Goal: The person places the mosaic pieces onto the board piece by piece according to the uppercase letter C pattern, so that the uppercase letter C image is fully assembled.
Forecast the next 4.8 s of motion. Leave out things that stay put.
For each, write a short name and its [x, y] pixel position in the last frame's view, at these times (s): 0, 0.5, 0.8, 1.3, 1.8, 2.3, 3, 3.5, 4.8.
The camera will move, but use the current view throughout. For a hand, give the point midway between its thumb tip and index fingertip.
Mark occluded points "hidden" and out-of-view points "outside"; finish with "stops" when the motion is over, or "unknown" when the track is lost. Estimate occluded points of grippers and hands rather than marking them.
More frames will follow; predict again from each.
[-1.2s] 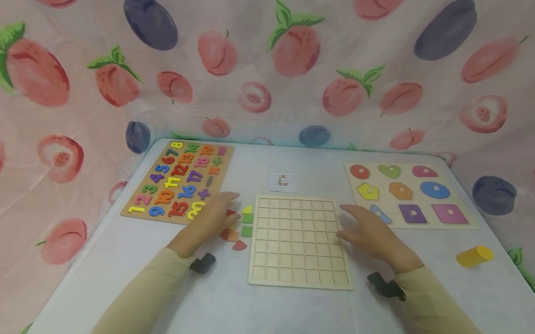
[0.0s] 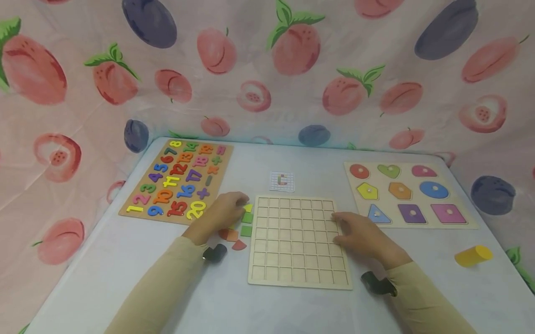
yellow quarter-circle tile: [248, 208] [250, 207] [250, 207] [253, 207] [264, 212] [274, 212] [276, 211] [279, 210] [285, 209]
left hand: [249, 204] [253, 204] [254, 205] [256, 207] [267, 210] [278, 210] [280, 208] [283, 208] [288, 205]

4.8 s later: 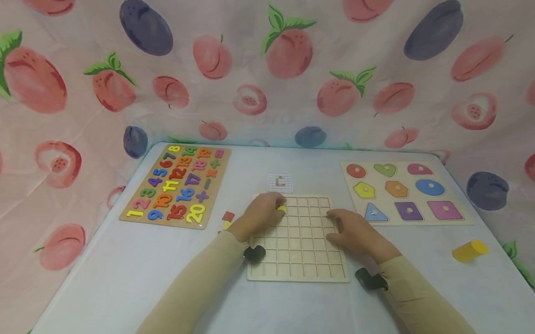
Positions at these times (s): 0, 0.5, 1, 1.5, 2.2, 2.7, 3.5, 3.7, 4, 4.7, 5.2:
left hand: [285, 206] [285, 207] [285, 208] [285, 207] [271, 204] [247, 207] [233, 214] [230, 212] [230, 212] [231, 213] [240, 209]

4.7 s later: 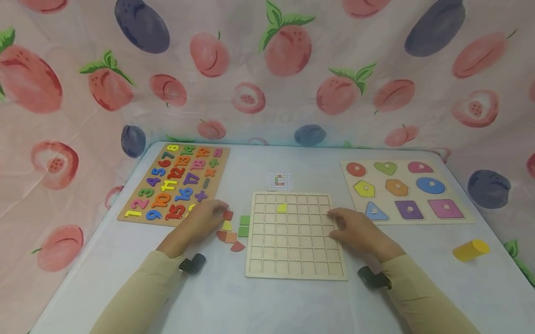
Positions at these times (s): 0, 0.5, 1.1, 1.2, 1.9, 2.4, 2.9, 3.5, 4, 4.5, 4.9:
red square tile: [228, 215] [236, 211] [251, 208] [253, 208] [270, 208] [281, 209] [288, 208] stops
left hand: [230, 213] [239, 209] [253, 206] [256, 206] [271, 205] [282, 206] [289, 204] stops

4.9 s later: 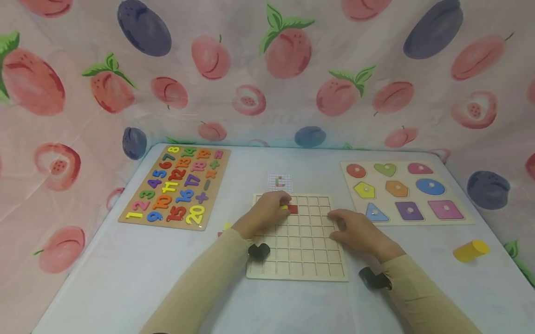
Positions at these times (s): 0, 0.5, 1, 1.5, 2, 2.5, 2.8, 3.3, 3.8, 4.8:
yellow quarter-circle tile: [227, 225] [227, 225] [227, 225] [227, 225] [227, 225] [227, 225] [227, 225] [229, 225] [229, 225] [241, 215]
left hand: [291, 205] [291, 204] [283, 203] [260, 204] [243, 210] [231, 219] [228, 222] [230, 222] [229, 222] [244, 213]

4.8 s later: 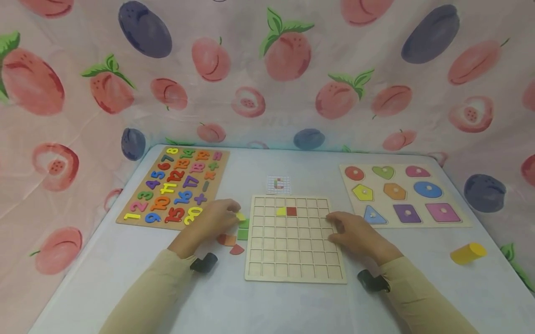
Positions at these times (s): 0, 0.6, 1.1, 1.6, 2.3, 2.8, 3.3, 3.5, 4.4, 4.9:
yellow quarter-circle tile: [240, 216] [256, 212] [273, 211] [286, 209] [298, 211] [301, 212] stops
left hand: [242, 214] [258, 211] [273, 207] [286, 206] [297, 208] [301, 208] [301, 208] [302, 209] [301, 208] [287, 204]

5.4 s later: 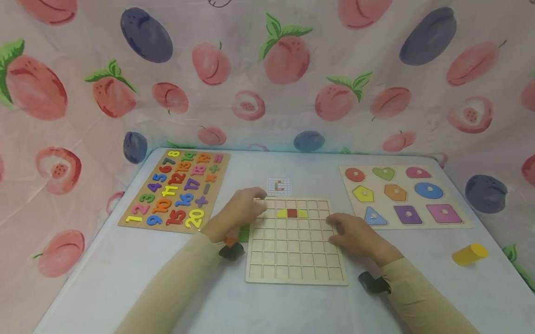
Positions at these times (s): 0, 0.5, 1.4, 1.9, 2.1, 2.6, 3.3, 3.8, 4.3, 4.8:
green square tile: [245, 228] [245, 228] [245, 225] [245, 222] [244, 220] [251, 219] [271, 220] [278, 222] stops
left hand: [267, 200] [252, 206] [245, 221] [245, 220] [244, 217] [251, 216] [270, 217] [277, 218] stops

